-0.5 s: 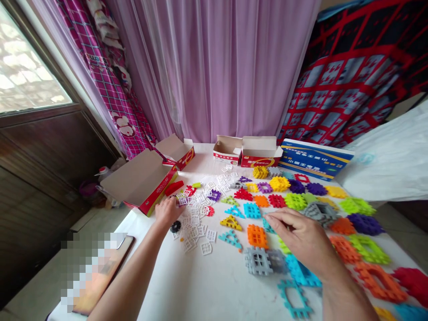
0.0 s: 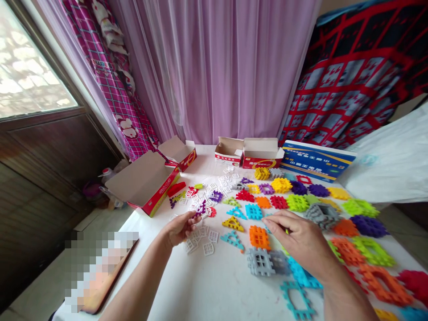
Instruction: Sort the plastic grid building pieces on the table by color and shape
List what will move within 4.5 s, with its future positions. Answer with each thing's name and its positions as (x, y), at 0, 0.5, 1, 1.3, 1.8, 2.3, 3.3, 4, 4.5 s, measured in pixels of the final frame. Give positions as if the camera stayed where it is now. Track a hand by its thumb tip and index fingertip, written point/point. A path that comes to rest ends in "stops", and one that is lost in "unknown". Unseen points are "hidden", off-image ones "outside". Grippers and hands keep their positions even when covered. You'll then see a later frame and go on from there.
purple triangle piece: (201, 210) (213, 213) (220, 204) stops
purple square grid piece: (216, 196) (216, 196) (216, 196) (216, 196) (216, 196) (216, 196) (213, 201) (377, 257) outside
left hand: (197, 210)/(197, 219) (208, 219)/(209, 213) (217, 207)/(217, 201) (215, 208)/(215, 203) (214, 208)/(213, 204) (215, 207)/(213, 204) (221, 202)/(221, 202) (227, 244)/(233, 235) (212, 242)/(215, 235)
right hand: (267, 220)/(262, 224) (262, 221)/(257, 226) (268, 220)/(261, 224) (270, 220)/(263, 224) (268, 221)/(261, 225) (268, 221)/(260, 223) (256, 221)/(251, 215) (405, 275)/(392, 254) outside

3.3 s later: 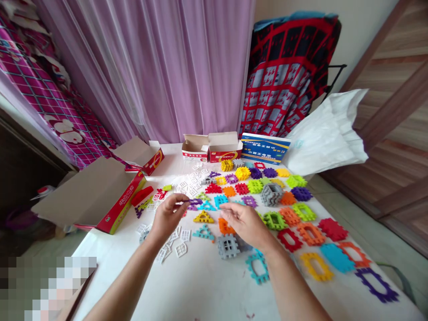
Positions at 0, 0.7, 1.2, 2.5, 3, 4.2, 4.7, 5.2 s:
purple square grid piece: (180, 203) (306, 220) (341, 233) (241, 241) (262, 208) (304, 178) (302, 189) (302, 194)
left hand: (188, 203)/(188, 202) (196, 243)/(201, 233) (184, 245)/(186, 237) (244, 236)/(231, 245) (197, 228)/(197, 231) unknown
right hand: (221, 214)/(217, 209) (320, 229)/(314, 215) (355, 245)/(354, 242) (249, 250)/(238, 225) (264, 218)/(263, 204) (310, 187)/(305, 177) (311, 196)/(303, 187) (305, 194)/(296, 186)

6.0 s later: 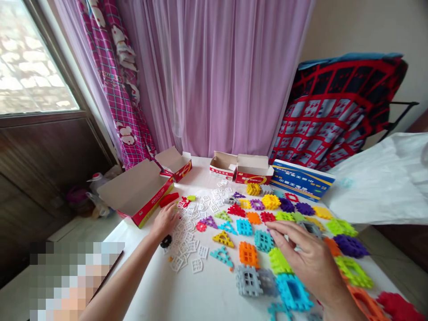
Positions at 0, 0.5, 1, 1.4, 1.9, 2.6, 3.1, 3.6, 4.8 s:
red triangle piece: (185, 201) (185, 201) (185, 201) (185, 201) (185, 201) (185, 201) (185, 201) (185, 201) (191, 189)
left hand: (179, 212)/(179, 206) (179, 207)/(181, 203) (176, 201)/(178, 202) (183, 199)/(183, 196) unknown
right hand: (275, 233)/(266, 227) (272, 234)/(264, 227) (270, 234)/(262, 229) (272, 234)/(264, 229) (282, 232)/(272, 228) (246, 210)/(243, 206) (246, 214)/(239, 208) (247, 212)/(240, 211) (237, 212)/(237, 212)

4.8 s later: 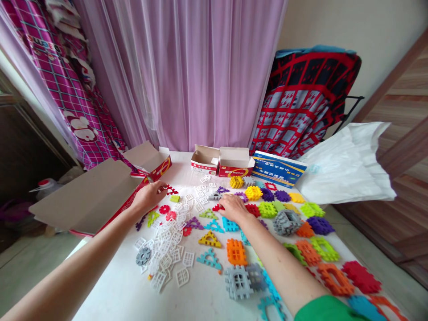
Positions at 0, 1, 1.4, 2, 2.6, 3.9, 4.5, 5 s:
red triangle piece: (170, 190) (212, 198) (221, 205) stops
red round piece: (171, 216) (171, 216) (171, 216) (171, 216) (171, 216) (169, 216) (161, 205) (175, 219)
left hand: (165, 190)/(165, 188) (208, 200)/(204, 205) (211, 206)/(212, 203) (214, 209)/(213, 207) (171, 208)/(175, 201) (168, 217)/(169, 215) (163, 208)/(164, 205) (176, 224)/(177, 221)
right hand: (221, 209)/(221, 209) (219, 203)/(216, 198) (229, 205)/(228, 204) (229, 209)/(228, 207) (232, 212)/(230, 214) (241, 226)/(238, 225) (248, 227)/(243, 226) (250, 229)/(243, 227)

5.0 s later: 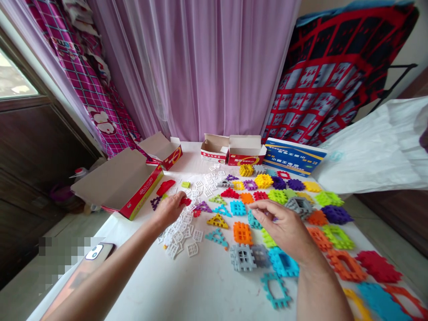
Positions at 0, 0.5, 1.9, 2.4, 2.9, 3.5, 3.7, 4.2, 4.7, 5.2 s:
red round piece: (185, 202) (204, 218) (185, 208) (205, 217) stops
red round gear piece: (197, 213) (197, 213) (197, 213) (197, 213) (197, 213) (197, 213) (197, 213) (197, 213) (193, 214) (205, 218)
left hand: (186, 206)/(188, 203) (200, 221)/(202, 221) (190, 210)/(192, 211) (203, 219)/(210, 211) (204, 226)/(209, 216) (191, 222)/(197, 219) (187, 216)/(190, 215) (196, 214)/(194, 216) (193, 217)/(192, 217) (207, 222)/(205, 221)

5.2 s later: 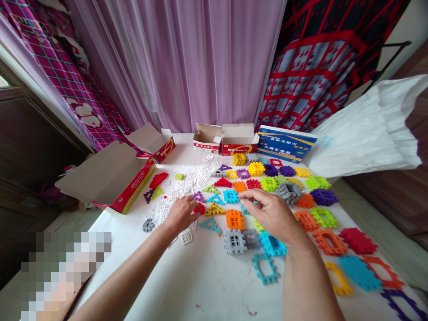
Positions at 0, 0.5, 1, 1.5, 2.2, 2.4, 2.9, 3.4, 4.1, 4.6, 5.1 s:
red round gear piece: (198, 208) (199, 208) (199, 209) (199, 209) (197, 209) (198, 208) (187, 207) stops
white window grid piece: hidden hidden (175, 218) (147, 221) hidden hidden hidden hidden (138, 223) (182, 239) (171, 231)
white window grid piece: hidden hidden hidden (186, 238) (186, 238) (186, 238) (186, 238) (186, 238) (187, 239) (187, 239) (177, 238)
left hand: (200, 212)/(198, 211) (201, 215)/(200, 205) (180, 216)/(180, 214) (151, 220)/(155, 216) (140, 217)/(145, 211) (140, 217)/(144, 211) (139, 217)/(144, 211) (139, 217)/(143, 211) (142, 219)/(148, 213) (177, 241)/(185, 239) (170, 234)/(171, 234)
right hand: (242, 200)/(237, 200) (242, 200)/(237, 200) (244, 206)/(237, 206) (205, 222)/(200, 219) (196, 213)/(197, 207) (197, 210)/(198, 202) (189, 208)/(190, 210) (195, 227)/(193, 220) (191, 239)/(191, 233) (192, 240)/(187, 241) (183, 239)/(183, 240)

